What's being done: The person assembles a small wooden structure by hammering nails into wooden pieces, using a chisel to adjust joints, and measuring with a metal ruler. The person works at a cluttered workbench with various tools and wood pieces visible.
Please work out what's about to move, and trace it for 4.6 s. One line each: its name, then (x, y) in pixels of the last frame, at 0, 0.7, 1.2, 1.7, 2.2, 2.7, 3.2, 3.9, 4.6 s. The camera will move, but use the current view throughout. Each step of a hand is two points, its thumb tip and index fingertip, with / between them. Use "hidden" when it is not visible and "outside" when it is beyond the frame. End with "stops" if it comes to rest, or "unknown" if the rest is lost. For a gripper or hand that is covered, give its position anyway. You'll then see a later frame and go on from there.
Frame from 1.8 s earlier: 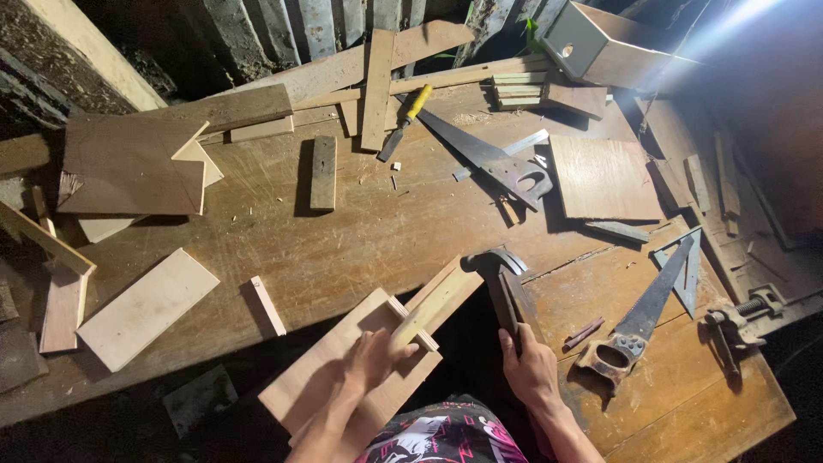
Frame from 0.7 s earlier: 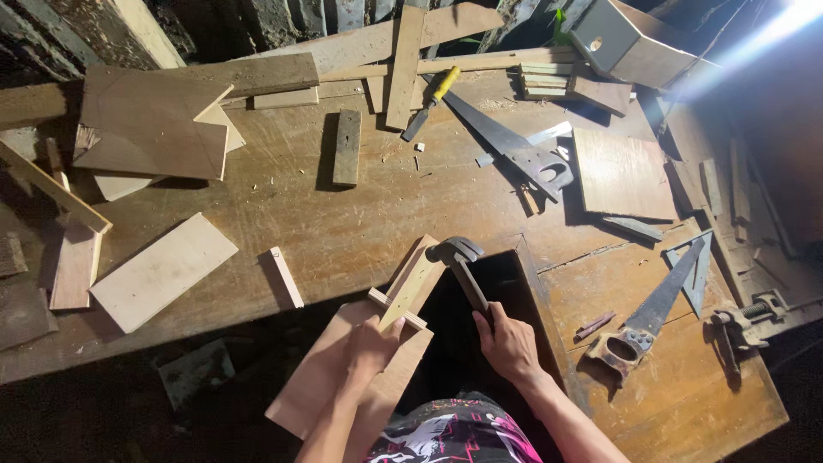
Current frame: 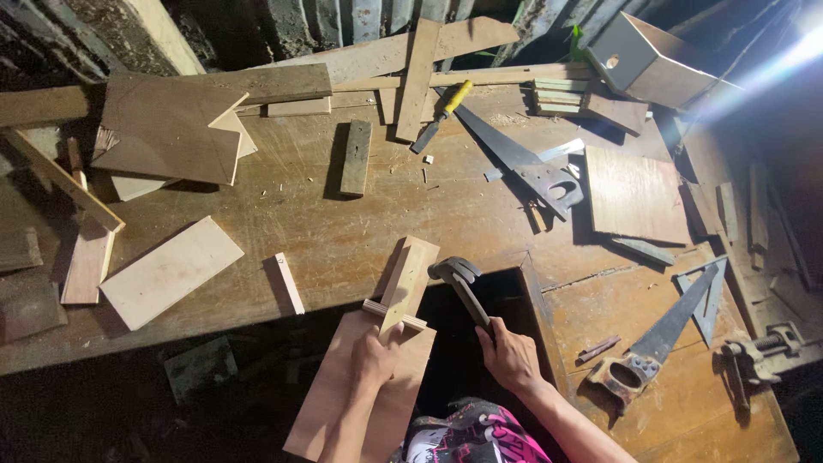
plywood panel assembly with wooden strip: (370, 360) (397, 359) (395, 368) (396, 361) (393, 363) (387, 363) (387, 355) (381, 385) (344, 282)
claw hammer: (467, 296) (426, 261) (429, 263) (447, 244) (434, 265) (415, 304) (418, 296) (471, 278) (528, 247)
left hand: (403, 321)/(387, 328) (399, 304)/(405, 326) (397, 314)/(395, 325) (400, 310)/(401, 323) (401, 317)/(404, 319) (388, 324)/(402, 343) (392, 321)/(401, 341) (403, 346)/(404, 361) (374, 277)/(361, 261)
right hand: (478, 330)/(487, 325) (449, 292)/(457, 285) (441, 294)/(451, 288) (452, 285)/(469, 267) (454, 301)/(465, 296) (443, 330)/(454, 323) (448, 322)/(461, 315) (487, 320)/(496, 318) (534, 289)/(534, 285)

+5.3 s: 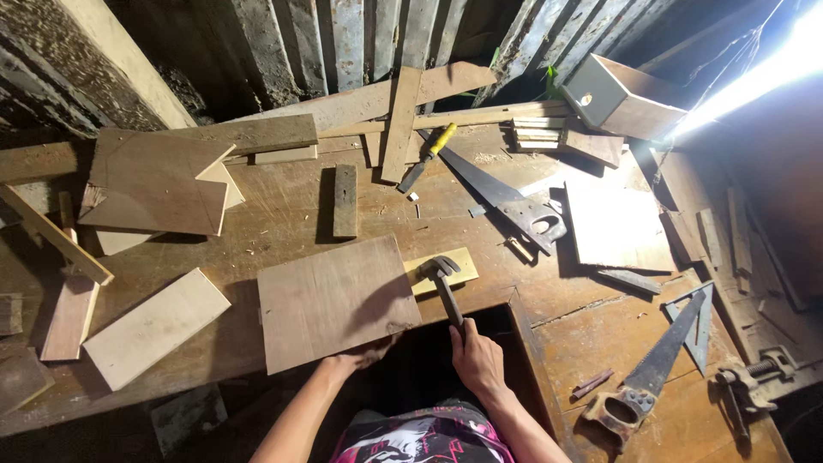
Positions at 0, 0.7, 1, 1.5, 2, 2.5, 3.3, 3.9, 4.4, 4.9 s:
claw hammer: (446, 293) (479, 271) (443, 292) (431, 286) (501, 267) (470, 285) (514, 283) (514, 284) (513, 279) (487, 263)
left hand: (401, 336)/(398, 308) (380, 338)/(375, 298) (384, 329)/(370, 295) stops
right hand: (453, 329)/(462, 331) (471, 313)/(482, 313) (448, 327)/(462, 331) (440, 323)/(454, 326) (478, 299)/(492, 302) (469, 318)/(481, 323) (513, 318)/(533, 314) (517, 317)/(535, 298) (519, 314)/(533, 298) (497, 298)/(510, 281)

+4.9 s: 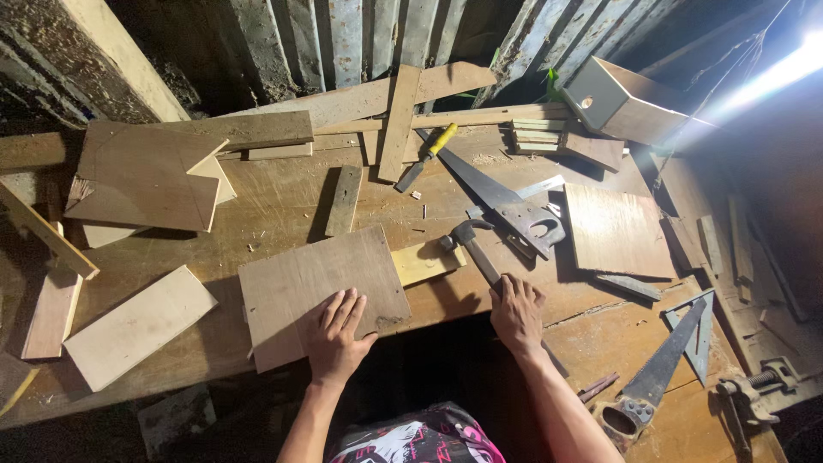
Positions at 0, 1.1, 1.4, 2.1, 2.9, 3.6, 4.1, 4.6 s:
plywood panel assembly with wooden strip: (337, 293) (336, 293) (334, 297) (348, 241) (382, 279) (385, 268) (422, 233) (416, 215)
claw hammer: (480, 258) (490, 266) (492, 263) (491, 263) (493, 261) (492, 261) (492, 261) (501, 276)
left hand: (374, 335)/(362, 296) (374, 336)/(363, 298) (372, 339)/(360, 302) (329, 264)/(321, 253) (335, 261)/(342, 275) (387, 219)/(394, 231) (435, 217)/(448, 233) (421, 206)/(440, 203)
right hand: (492, 294)/(503, 276) (499, 294)/(511, 292) stops

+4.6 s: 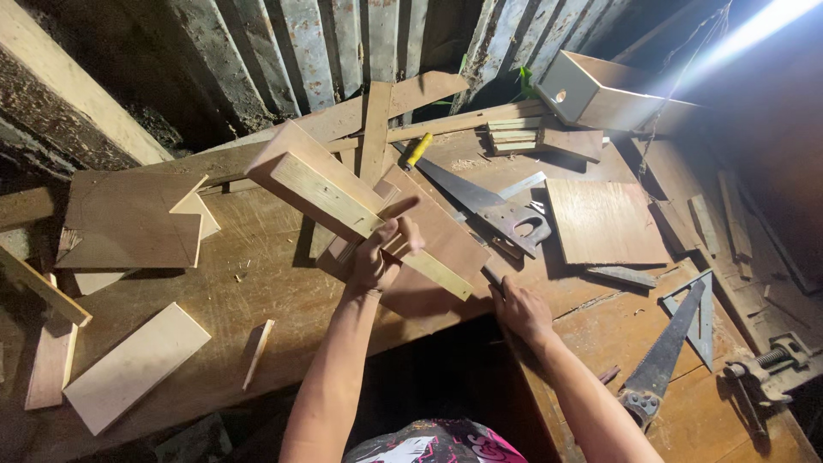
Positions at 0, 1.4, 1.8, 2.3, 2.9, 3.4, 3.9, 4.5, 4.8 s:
plywood panel assembly with wooden strip: (386, 231) (398, 264) (367, 256) (358, 279) (336, 296) (326, 282) (341, 273) (333, 290) (321, 291)
claw hammer: (492, 277) hidden (475, 240) (478, 247) (490, 266) stops
left hand: (390, 222)/(410, 216) (398, 239)/(424, 232) (370, 246)/(395, 238) (356, 260)/(381, 249) (341, 264)/(367, 251) (328, 277)/(355, 261) (333, 283)/(361, 268) (353, 272)/(384, 262) (351, 283)/(385, 279)
right hand: (494, 289)/(506, 288) (507, 317)/(507, 312) (498, 290)/(499, 287) (501, 290)/(511, 286) stops

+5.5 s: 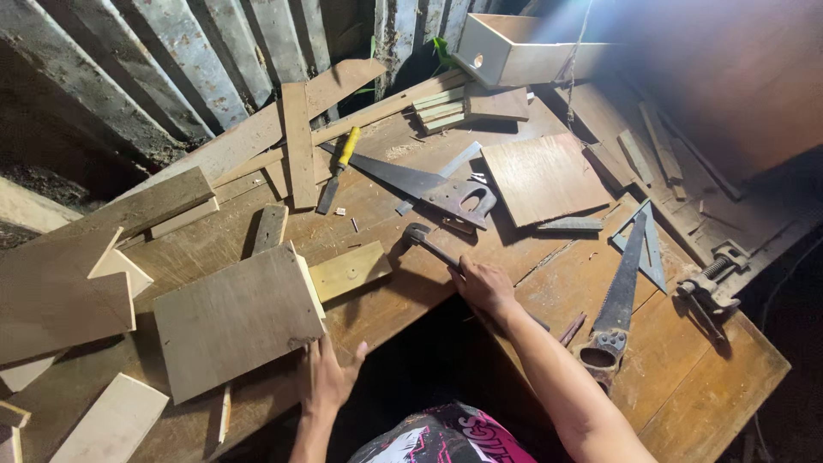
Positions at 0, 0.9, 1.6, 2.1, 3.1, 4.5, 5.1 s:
plywood panel assembly with wooden strip: (255, 315) (244, 319) (245, 312) (245, 312) (245, 312) (334, 160) (339, 174)
claw hammer: (437, 251) (436, 266) (437, 273) stops
yellow-handled chisel: (339, 170) (339, 170) (339, 170) (352, 149) (264, 241) (338, 211) (326, 322)
small rectangular plywood piece: (280, 177) (280, 177) (299, 167) (284, 169) (230, 349) (280, 357) (279, 354)
left hand: (366, 342)/(321, 322) (317, 240)/(311, 237) (317, 185)/(280, 161) (332, 210)/(280, 167) (261, 341)/(236, 370) (327, 346)/(268, 388) (314, 365)/(260, 368)
right hand: (450, 269)/(466, 267) (448, 282)/(461, 279) (441, 215)/(445, 213) (374, 153)/(352, 140) (282, 255)/(274, 247) (343, 229)/(343, 226) (353, 335)/(344, 315)

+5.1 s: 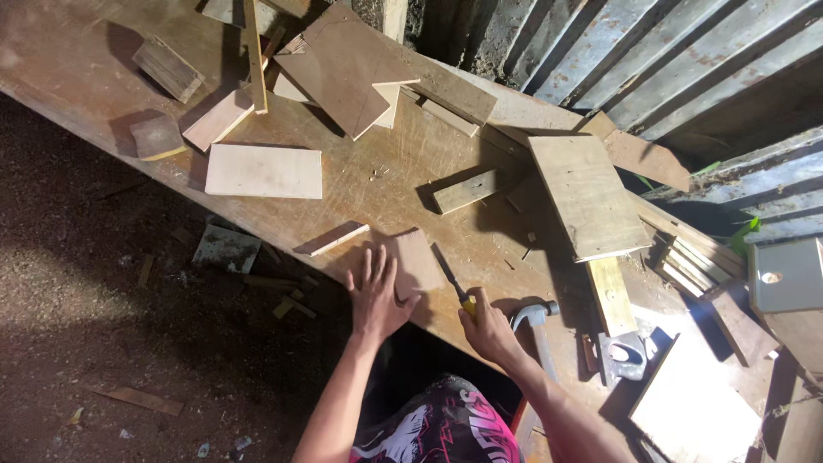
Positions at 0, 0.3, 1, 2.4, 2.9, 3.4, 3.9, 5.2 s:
yellow-handled chisel: (455, 283) (446, 279) (456, 253) (454, 254) stops
left hand: (417, 295)/(391, 255) (411, 282)/(392, 252) (413, 280)/(392, 254) (422, 280)/(388, 255) (424, 282)/(389, 252) stops
right hand: (462, 312)/(470, 294) (455, 306)/(451, 277) (470, 279)/(472, 263) (441, 254)/(447, 252) (413, 241)/(406, 234) (408, 242)/(402, 235) (422, 257)/(404, 248) (431, 264)/(416, 253)

